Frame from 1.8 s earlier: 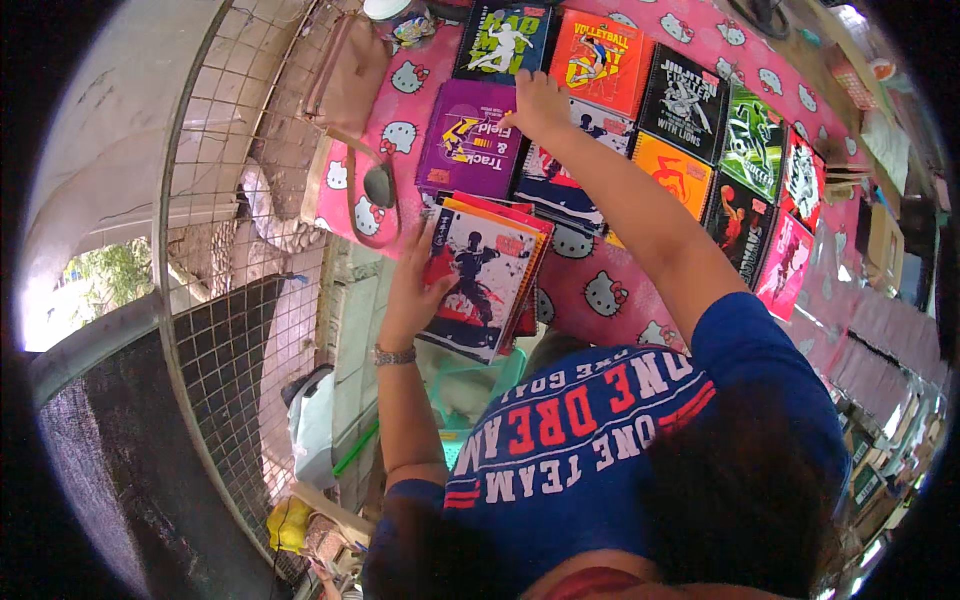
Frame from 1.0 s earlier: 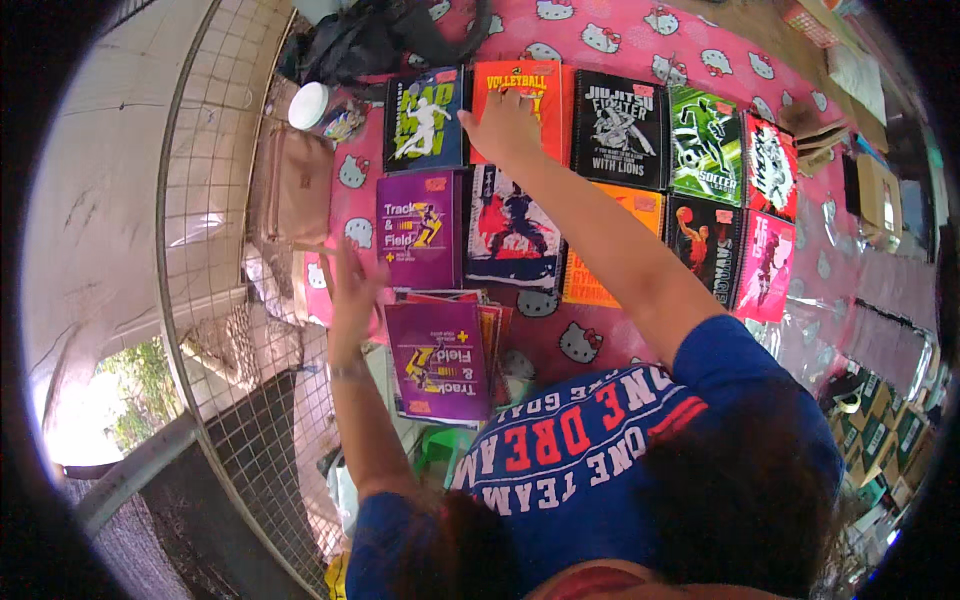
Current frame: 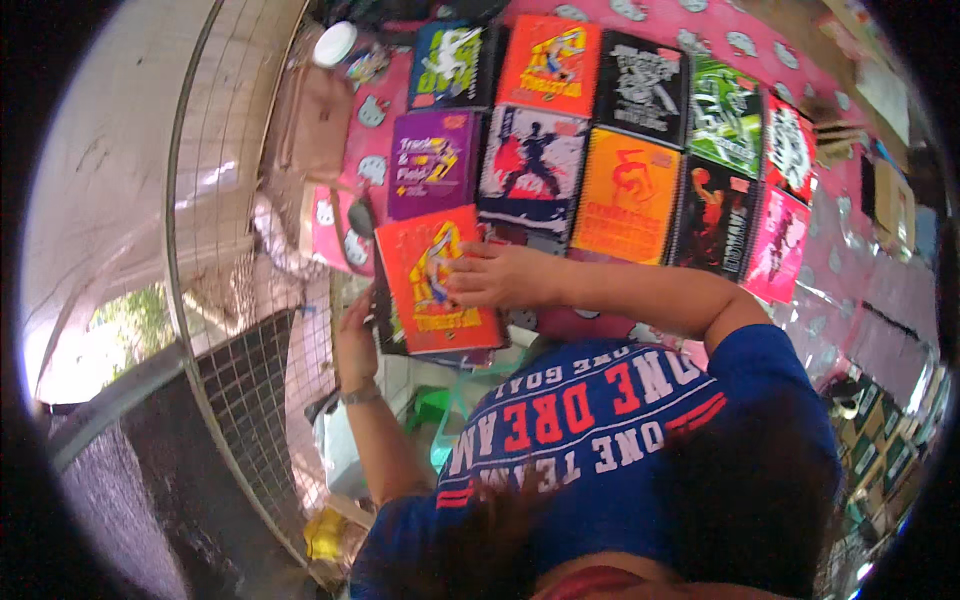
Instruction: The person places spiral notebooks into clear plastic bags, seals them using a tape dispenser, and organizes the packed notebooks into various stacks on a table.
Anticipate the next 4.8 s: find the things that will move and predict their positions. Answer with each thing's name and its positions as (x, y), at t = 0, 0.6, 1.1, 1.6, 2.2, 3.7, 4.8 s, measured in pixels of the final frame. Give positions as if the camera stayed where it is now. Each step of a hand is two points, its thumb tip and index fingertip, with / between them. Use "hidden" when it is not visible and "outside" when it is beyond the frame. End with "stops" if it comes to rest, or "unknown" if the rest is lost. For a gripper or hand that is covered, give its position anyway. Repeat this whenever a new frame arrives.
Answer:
stack of spiral notebooks: (442, 292) (416, 272) (416, 272) (442, 295) (451, 297) hidden (438, 306)
orange-red volleyball notebook: (438, 280) (416, 269) hidden hidden hidden hidden hidden
black jiujitsu notebook: (645, 85) (645, 87) (425, 261) hidden hidden hidden hidden
green soccer notebook: (727, 112) (726, 115) (637, 62) (425, 289) (433, 296) hidden hidden
red and white baseball notebook: (790, 147) (790, 147) (790, 147) (790, 147) (636, 174) hidden hidden
black basketball notebook: (715, 217) (715, 217) (715, 217) (715, 217) (715, 217) (478, 311) (378, 289)
orange gymnastics notebook: (629, 195) (629, 195) (629, 195) (629, 195) (629, 195) (637, 206) (446, 310)
left hand: (369, 309)/(373, 290) (617, 89)/(582, 72) (384, 276)/(359, 230) (396, 304)/(371, 271) (642, 170)/(629, 157) (455, 313)/(420, 249) (409, 333)/(392, 295)
right hand: (486, 291)/(457, 292) (687, 112)/(704, 104) (643, 124)/(653, 100) (639, 154)/(636, 130) (741, 201)/(759, 185) (616, 249)/(624, 207) (536, 206)/(515, 177)

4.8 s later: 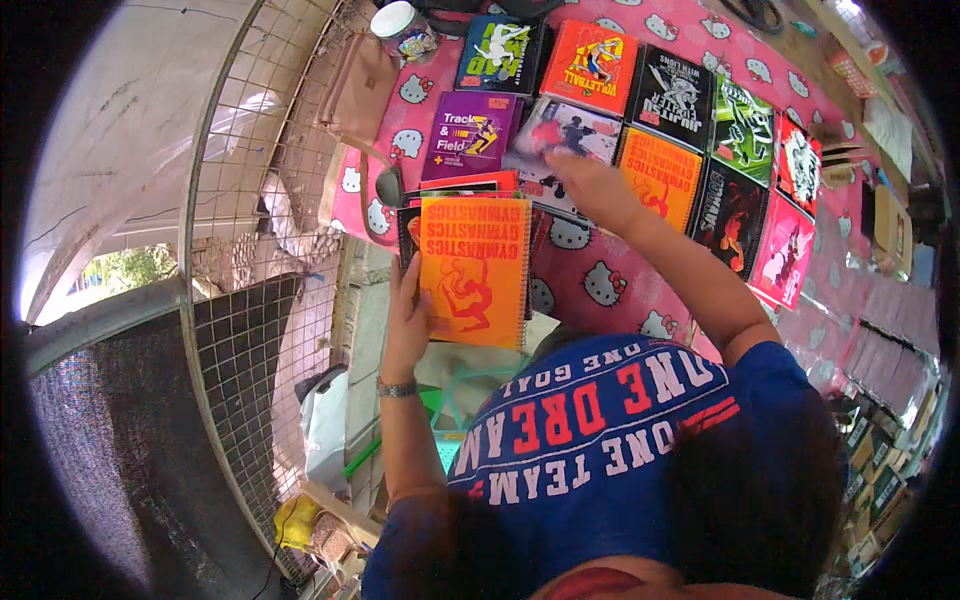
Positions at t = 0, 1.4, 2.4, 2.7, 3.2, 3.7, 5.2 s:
stack of spiral notebooks: (468, 262) (469, 257) (504, 224) (504, 224) (470, 275) (471, 274) (466, 281)
orange gymnastics notebook: (474, 270) (455, 192) hidden hidden hidden hidden hidden
purple track and field notebook: (471, 135) (469, 257) (510, 215) (510, 215) (494, 287) hidden hidden
blue badminton notebook: (499, 54) (499, 54) (489, 55) (480, 46) (443, 265) hidden hidden
orange-red volleyball notebook: (591, 66) (591, 66) (586, 68) (584, 72) (536, 64) (452, 271) hidden
black jiujitsu notebook: (674, 94) (674, 94) (674, 94) (674, 94) (674, 94) (674, 94) (434, 279)
green soccer notebook: (742, 130) (742, 130) (742, 130) (742, 130) (742, 130) (742, 130) (543, 83)
left hand: (429, 295)/(418, 253) (412, 315)/(388, 321) (524, 68)/(513, 43) (411, 52)/(417, 40) (418, 285)/(406, 249) (419, 278)/(385, 231) (420, 271)/(395, 239)
right hand: (568, 185)/(552, 156) (471, 189)/(485, 174) (590, 86)/(623, 71) (595, 84)/(629, 66) (573, 36)/outside (601, 115)/(609, 105) (613, 112)/(614, 47)

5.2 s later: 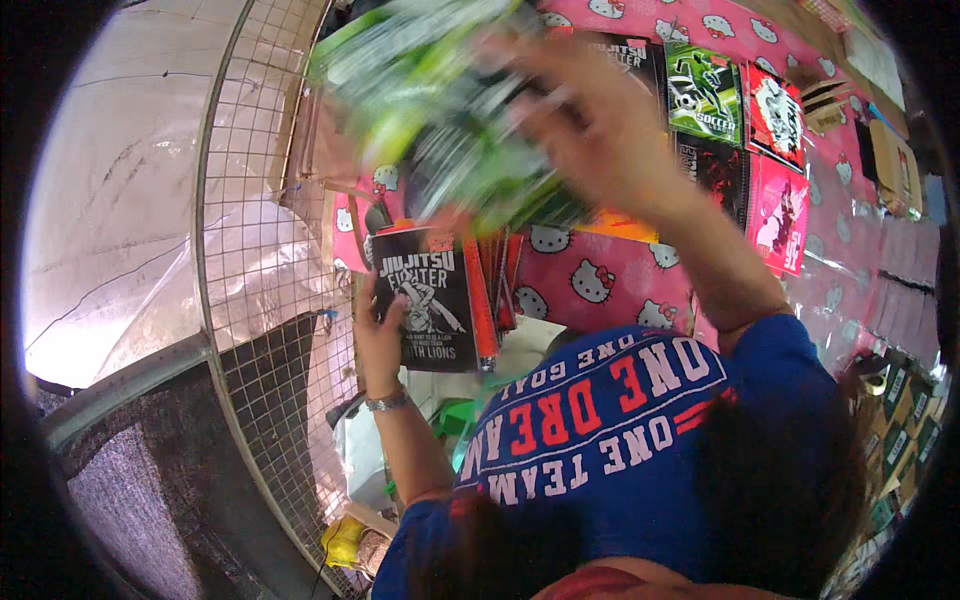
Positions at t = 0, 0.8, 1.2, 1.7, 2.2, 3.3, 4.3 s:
stack of spiral notebooks: (447, 297) (570, 288) (570, 288) (442, 301) (463, 289) (446, 339) (449, 306)
green soccer notebook: (442, 112) (462, 319) (462, 319) (408, 220) hidden hidden hidden
red and white baseball notebook: (775, 115) (790, 119) (618, 165) (422, 304) hidden hidden hidden
pink tennis notebook: (778, 214) (778, 214) (777, 220) (546, 162) (435, 277) hidden hidden
black basketball notebook: (714, 180) (714, 180) (714, 180) (716, 189) (718, 199) (435, 337) hidden
orange gymnastics notebook: (618, 225) (618, 225) (618, 225) (618, 225) (618, 225) (441, 221) (459, 264)
white martial arts notebook: (537, 163) (537, 163) (537, 163) (537, 163) (537, 163) (537, 163) (424, 320)
left hand: (407, 292)/(382, 265) (534, 163)/(524, 103) (519, 190)/(520, 135) (395, 299)/(371, 266) (399, 285)/(382, 248) (383, 288)/(379, 252) (355, 380)/(385, 338)
right hand: (529, 117)/(505, 55) (799, 142)/(812, 138) (808, 193)/(822, 192) (630, 175)/(614, 99) (689, 242)/(691, 211) (492, 311)/(459, 277) (413, 227)/(385, 238)

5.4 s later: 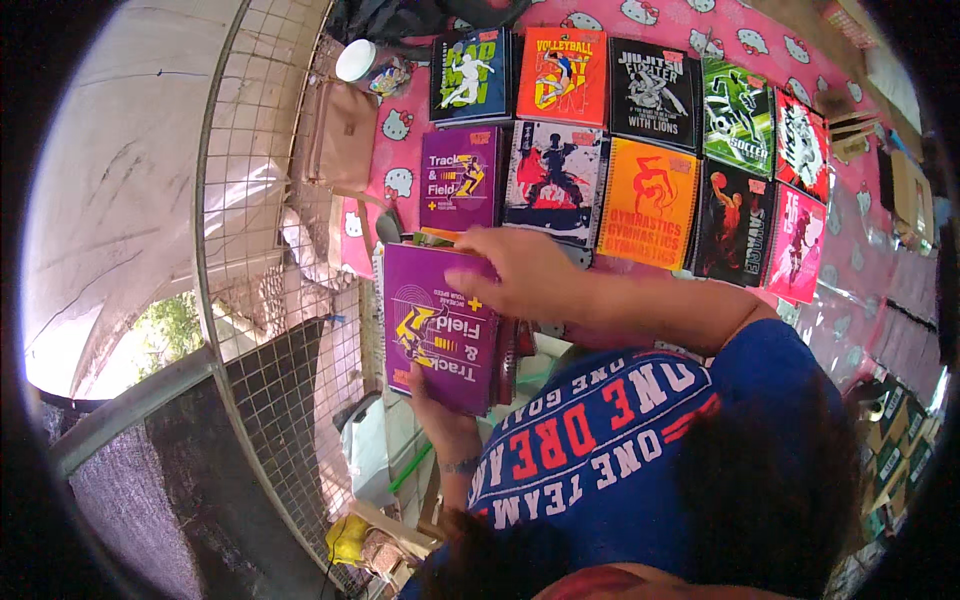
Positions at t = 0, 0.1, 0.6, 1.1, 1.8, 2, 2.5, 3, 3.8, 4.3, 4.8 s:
stack of spiral notebooks: (453, 322) (457, 318) (461, 308) (461, 308) (461, 308) (483, 368) (462, 313) (489, 337) (466, 314) (482, 322) (455, 324)
blue badminton notebook: (470, 75) (470, 75) (449, 78) (454, 109) (278, 153) hidden hidden hidden hidden hidden hidden
orange-red volleyball notebook: (562, 75) (562, 75) (562, 75) (580, 69) (557, 13) (408, 325) (428, 321) (422, 361) hidden hidden hidden
black jiujitsu notebook: (653, 90) (653, 90) (653, 90) (653, 90) (653, 90) (653, 90) (664, 95) (515, 182) hidden hidden hidden
green soccer notebook: (738, 115) (738, 115) (738, 115) (738, 115) (738, 115) (738, 115) (738, 115) (738, 115) (439, 303) (429, 322) (403, 323)
red and white baseball notebook: (801, 145) (801, 145) (801, 145) (801, 145) (801, 145) (801, 145) (801, 145) (801, 145) (801, 145) (808, 148) (639, 249)
left hand: (406, 370)/(418, 347) (413, 368)/(422, 350) (291, 193)/(331, 183) (429, 119)/(404, 109) (257, 220)/(240, 198) (339, 360)/(334, 334) (395, 349)/(362, 310) (494, 158)/(493, 148) (331, 322)/(337, 286) (380, 305)/(368, 258) (635, 248)/(628, 233)
right hand: (463, 262)/(468, 237) (466, 157)/(470, 138) (443, 105)/(447, 102) (523, 83)/(547, 52) (572, 64)/(580, 32) (501, 336)/(481, 339) (599, 112)/(608, 83) (623, 157)/(611, 124) (476, 314)/(455, 318) (774, 150)/(783, 147) (769, 215)/(786, 211)

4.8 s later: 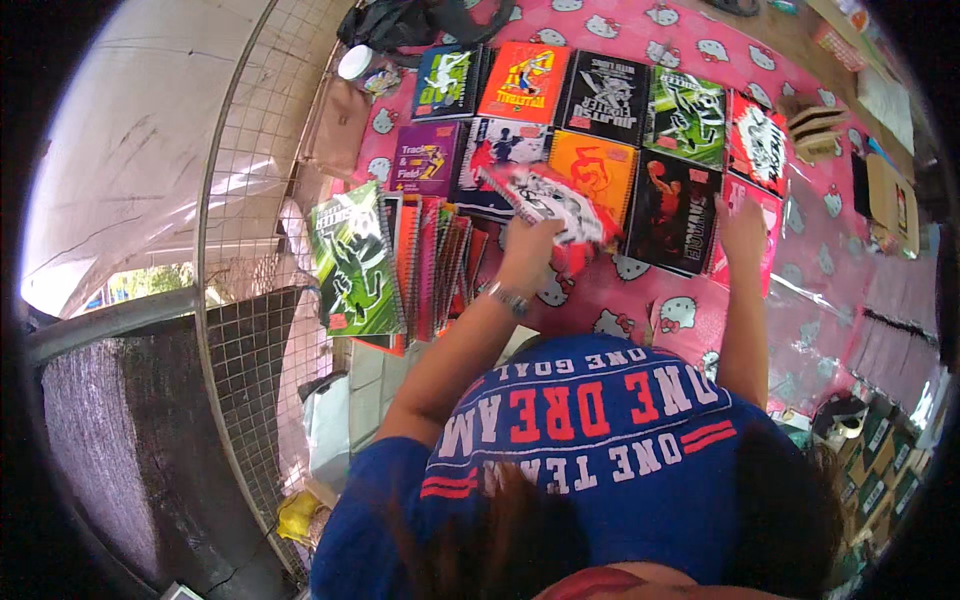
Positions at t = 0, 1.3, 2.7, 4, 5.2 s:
pink tennis notebook: (746, 232) (362, 263) hidden hidden hidden
black basketball notebook: (672, 210) (671, 210) (319, 223) hidden hidden
orange gymnastics notebook: (594, 177) (594, 177) (381, 252) (440, 301) (439, 285)
white martial arts notebook: (506, 153) (506, 153) (506, 153) (373, 303) hidden
purple track and field notebook: (425, 157) (425, 157) (425, 157) (436, 164) (376, 302)
blue badminton notebook: (447, 81) (447, 81) (447, 81) (447, 81) (355, 66)
left hand: (560, 215)/(557, 205) (326, 257)/(309, 227) (330, 285)/(321, 240) (349, 294)/(319, 248) (285, 261)/(300, 241)
right hand: (714, 204)/(735, 202) (614, 242)/(628, 199) (469, 162)/(455, 137) (406, 157)/(389, 153) (388, 64)/(381, 55)

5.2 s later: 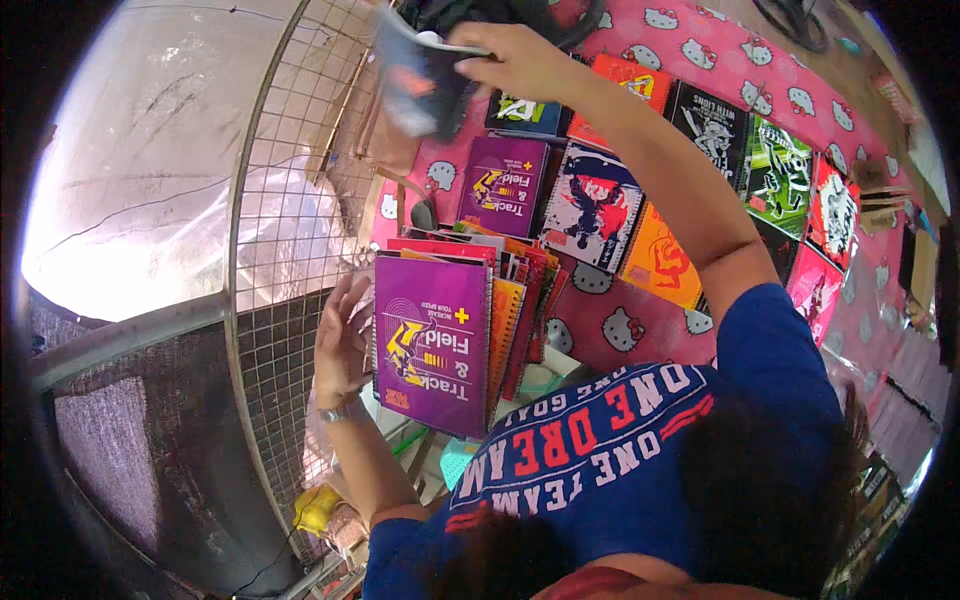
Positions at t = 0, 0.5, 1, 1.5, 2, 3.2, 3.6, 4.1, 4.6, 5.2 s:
stack of spiral notebooks: (458, 327) (461, 328) (454, 331) (456, 316) (455, 318) (546, 332) (457, 319) (462, 324) (581, 416) (468, 322)
orange gymnastics notebook: (507, 333) (501, 332) (503, 317) (499, 308) hidden hidden hidden hidden hidden hidden
purple track and field notebook: (432, 342) (454, 340) (480, 338) (478, 322) hidden hidden hidden hidden hidden hidden
blue badminton notebook: (425, 72) (424, 349) (418, 337) (422, 321) hidden hidden hidden hidden hidden hidden
orange-red volleyball notebook: (630, 93) (630, 93) (617, 105) (570, 100) (432, 383) (482, 339) hidden hidden hidden hidden
black jiujitsu notebook: (710, 132) (710, 132) (710, 132) (710, 132) (710, 132) (528, 113) (402, 315) hidden hidden hidden
green soccer notebook: (780, 175) (780, 175) (780, 175) (780, 175) (780, 175) (782, 178) (732, 132) (419, 327) (498, 407) hidden
red and white baseball notebook: (834, 213) (834, 213) (834, 213) (834, 213) (834, 213) (834, 213) (834, 213) (834, 213) (849, 166) (396, 305)
left hand: (335, 313)/(348, 277) (400, 366)/(366, 313) (405, 400)/(401, 365) (367, 384)/(359, 360) (313, 418)/(340, 348) (476, 137)/(423, 40) (383, 326)/(351, 280) (380, 317)/(367, 275) (669, 293)/(742, 224) (392, 350)/(357, 294)
right hand: (466, 73)/(456, 59) (541, 106)/(537, 88) (651, 162)/(625, 122) (609, 85)/(600, 62) (478, 433)/(446, 400) (787, 170)/(811, 175) (727, 93)/(756, 21) (703, 161)/(720, 148) (825, 227)/(839, 211) (833, 266)/(853, 256)

